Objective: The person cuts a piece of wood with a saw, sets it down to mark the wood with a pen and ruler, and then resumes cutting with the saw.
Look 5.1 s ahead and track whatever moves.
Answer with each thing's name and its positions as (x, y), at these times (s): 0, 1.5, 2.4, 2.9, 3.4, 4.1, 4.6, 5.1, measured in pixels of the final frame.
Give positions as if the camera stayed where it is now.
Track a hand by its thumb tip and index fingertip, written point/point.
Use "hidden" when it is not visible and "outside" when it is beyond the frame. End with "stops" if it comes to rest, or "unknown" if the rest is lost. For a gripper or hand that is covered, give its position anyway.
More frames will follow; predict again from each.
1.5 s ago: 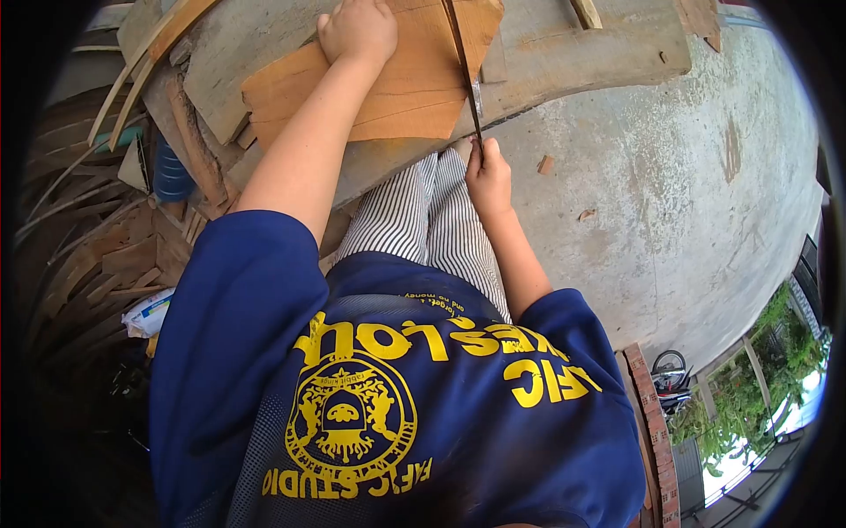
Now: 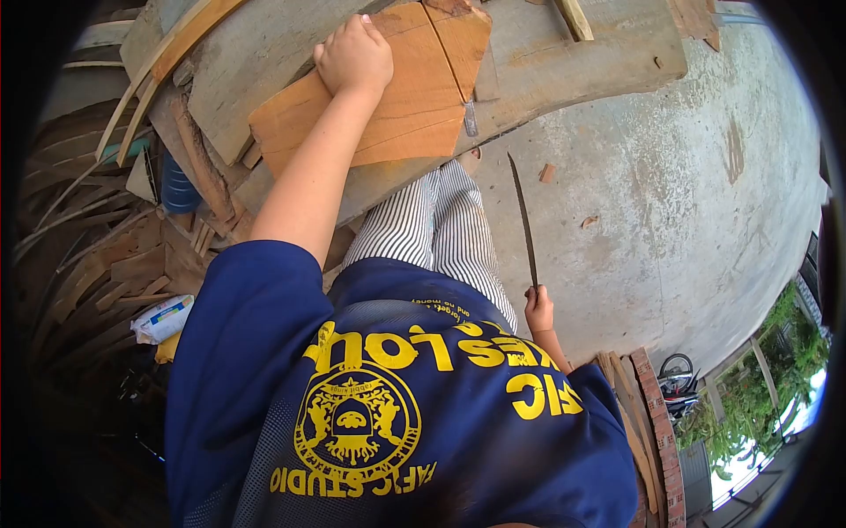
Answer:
curved hand saw: (526, 231) (501, 176) (478, 147) (482, 158) (479, 157) (462, 104) (491, 127) (484, 133)
left hand: (366, 20)/(364, 31) (354, 19)/(350, 26) (373, 19)/(361, 25) (375, 17)/(368, 25) (378, 16)/(374, 25) (399, 19)/(393, 29) (379, 18)/(376, 30) (384, 17)/(379, 20)
right hand: (530, 287)/(533, 290) (513, 264)/(519, 259) (499, 230)/(506, 227) (507, 247)/(512, 247) (503, 250)/(508, 247) (460, 167)/(467, 167) (508, 196)/(514, 195) (502, 201)/(507, 200)

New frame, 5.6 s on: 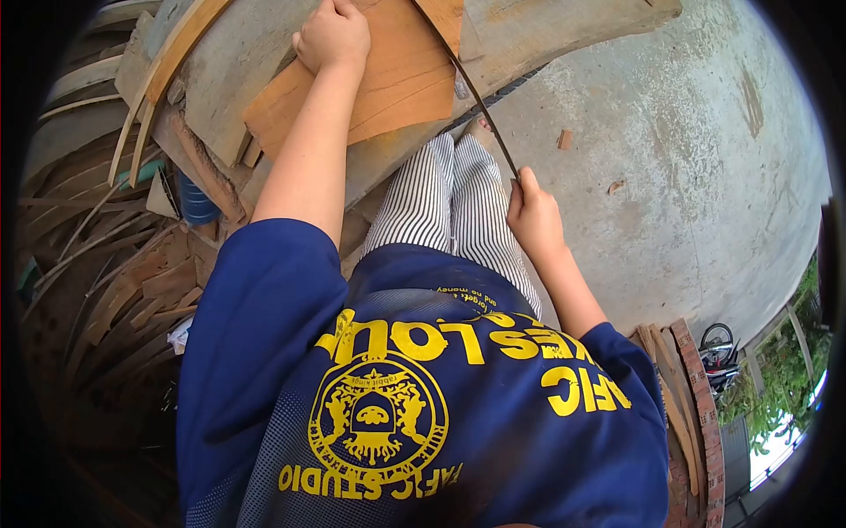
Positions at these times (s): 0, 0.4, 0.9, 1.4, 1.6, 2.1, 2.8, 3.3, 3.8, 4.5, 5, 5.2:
curved hand saw: (481, 106) (488, 120) (492, 123) (509, 148) (473, 82) (481, 81) (473, 60) (459, 50) (444, 37) (456, 68) (461, 88) (451, 77)
orange-brown wooden board: (378, 77) (380, 72) (385, 71) (382, 77) (381, 74) (383, 71) (385, 69) (384, 61) (378, 56) (388, 60) (400, 64) (398, 58)
left hand: outside/(337, 3) outside/(346, 3) outside/(344, 2) outside/(338, 2) outside/(341, 0) outside/(341, 0) outside/(345, 5) outside/(347, 6) outside/(340, 2) (385, 2)/outside (408, 36)/outside (403, 31)/outside
right hand: (515, 185)/(520, 182) (517, 212)/(520, 211) (517, 209)/(520, 206) (529, 236)/(533, 234) (491, 142)/(497, 138) (511, 161)/(516, 156) (510, 142)/(514, 140) (496, 127)/(503, 123) (486, 115)/(491, 110) (490, 145)/(491, 129) (488, 170)/(489, 162) (478, 156)/(480, 148)

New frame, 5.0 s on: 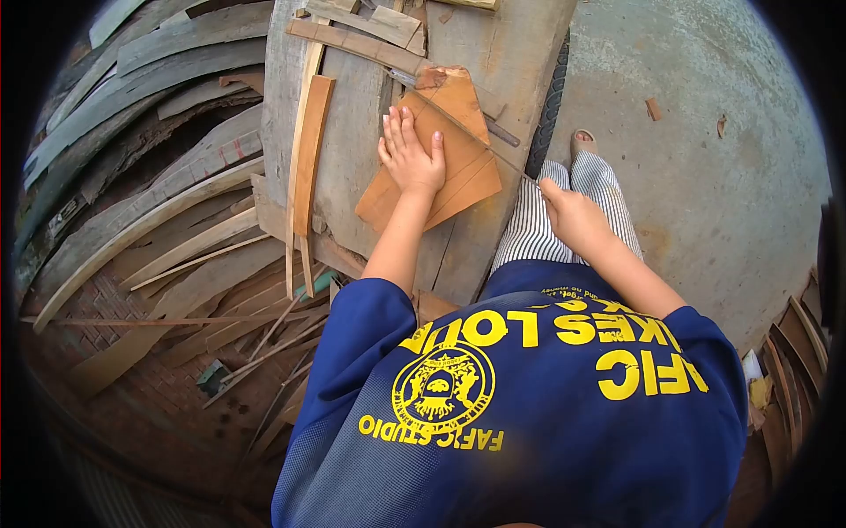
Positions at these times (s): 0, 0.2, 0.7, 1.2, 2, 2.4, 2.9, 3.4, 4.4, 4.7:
curved hand saw: (492, 150) (484, 145) (487, 141) (476, 129) (599, 70) (608, 113) (569, 152) (553, 151) (546, 162) (544, 166)
orange-brown wooden board: (447, 156) (443, 152) (439, 154) (441, 152) (429, 168) (474, 172) (472, 179) (466, 180) (462, 187) (462, 187)
left hand: (438, 133)/(405, 108) (432, 132)/(399, 108) (418, 129)/(380, 116) (419, 125)/(380, 117) (416, 137)/(388, 145) (489, 184)/(477, 186) (485, 190)/(470, 191) (480, 177)/(462, 178) (482, 183)/(464, 182) (482, 188)/(463, 192)
right hand: (549, 200)/(547, 192) (539, 191)/(537, 184) (535, 182)/(538, 175) (534, 166)/(533, 157) (633, 168)/(638, 164) (648, 202)/(655, 203) (633, 232)/(640, 229) (624, 237)/(630, 232) (612, 243)/(620, 240) (613, 246)/(619, 244)

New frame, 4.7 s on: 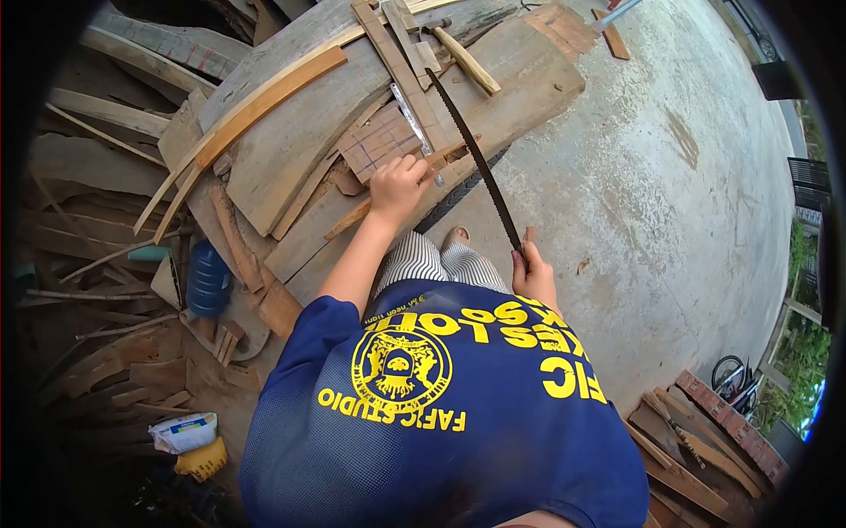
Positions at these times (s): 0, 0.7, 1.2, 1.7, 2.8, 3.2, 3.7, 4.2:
curved hand saw: (489, 181) (487, 183) (486, 182) (486, 182) (465, 161) (435, 160) (437, 166) (425, 153)
orange-brown wooden board: (420, 169) (417, 168) (415, 169) (413, 169) (378, 184) (372, 158) (375, 159) (378, 156)
left hand: (433, 179)/(420, 172) (426, 182)/(415, 178) (425, 180)/(414, 177) (424, 181)/(414, 177) (378, 130)/(364, 137) (377, 97)/(367, 112) (369, 101)/(361, 118) (369, 100)/(360, 118)
right hand: (516, 254)/(521, 255) (516, 259)/(521, 257) (513, 260)/(518, 259) (510, 261)/(515, 260) (494, 242)/(497, 238) (469, 220)/(474, 219) (469, 221)/(474, 220) (456, 206)/(460, 203)

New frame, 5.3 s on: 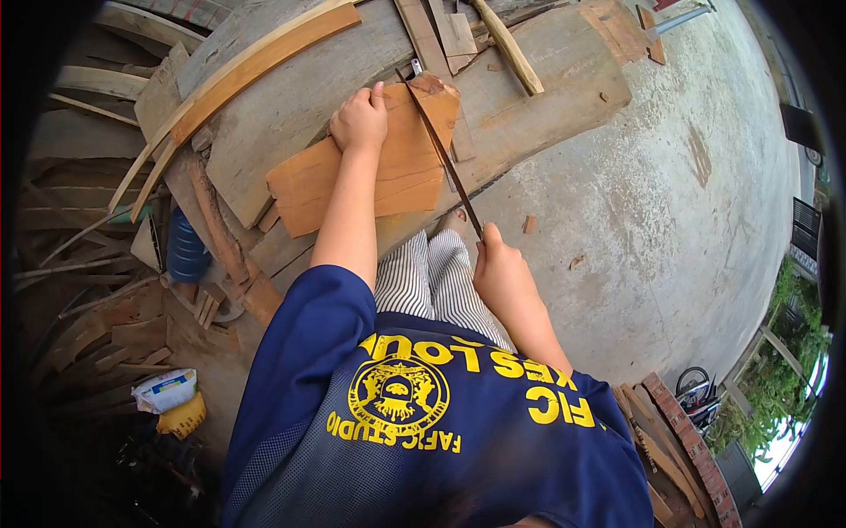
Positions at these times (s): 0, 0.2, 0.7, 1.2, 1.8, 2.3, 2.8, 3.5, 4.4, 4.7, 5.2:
curved hand saw: (449, 168) (462, 182) (471, 194) (495, 192) (509, 194) (531, 207) (531, 209) (541, 202) (523, 184) (502, 174) (500, 152)
orange-brown wooden board: (389, 158) (393, 162) (386, 163) (411, 149) (411, 150) (417, 153) (416, 157) (419, 151) (426, 160) (427, 152) (424, 150)
left hand: (381, 84)/(371, 104) (393, 89)/(381, 104) (375, 83)/(367, 100) (412, 84)/(393, 90) (407, 84)/(393, 94) (402, 82)/(391, 92) (410, 87)/(401, 95) (404, 85)/(395, 94) (436, 91)/(427, 97) (427, 87)/(420, 97) (407, 89)/(400, 95)
right hand: (482, 247)/(488, 246) (489, 253)/(496, 253) (503, 274)/(508, 270) (520, 265)/(524, 265) (534, 263)/(537, 259) (561, 277)/(564, 271) (552, 270)/(561, 273) (564, 298)/(568, 246) (544, 248)/(539, 201) (515, 245)/(520, 205) (527, 233)/(524, 191)

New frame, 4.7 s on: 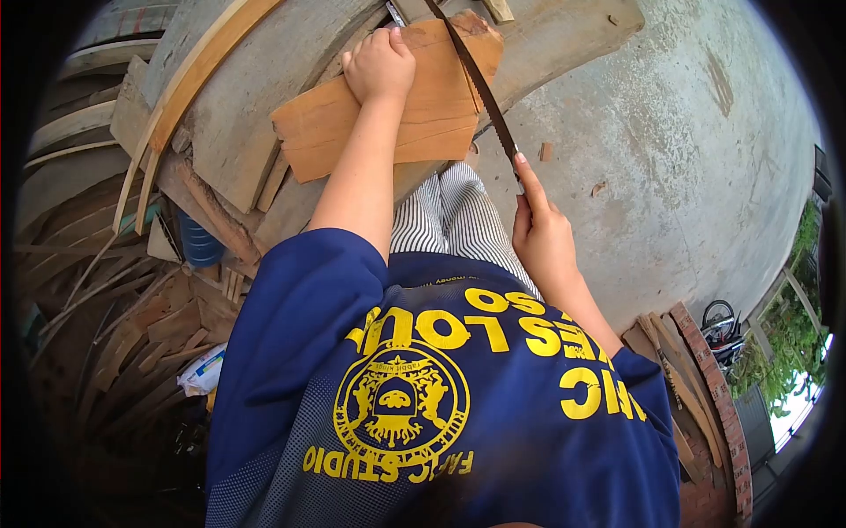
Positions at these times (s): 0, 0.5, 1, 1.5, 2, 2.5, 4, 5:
curved hand saw: (498, 123) (492, 99) (485, 98) (536, 147) (529, 132) (519, 112) (557, 134) (521, 104)
orange-brown wooden board: (412, 103) (409, 101) (409, 99) (411, 98) (413, 96) (411, 95) (426, 102) (440, 94)
left hand: (398, 32)/(393, 44) (376, 39)/(370, 46) (383, 35)/(377, 48) (395, 34)/(384, 39) (394, 32)/(384, 41) (392, 31)/(383, 39) (410, 31)/(404, 41) (402, 34)/(402, 46)
right hand: (521, 202)/(522, 158) (533, 189)/(525, 144) (515, 196)/(509, 147) (569, 241)/(566, 189) (557, 202)/(550, 156) (541, 187)/(537, 143) (590, 203)/(583, 142) (555, 189)/(549, 138)

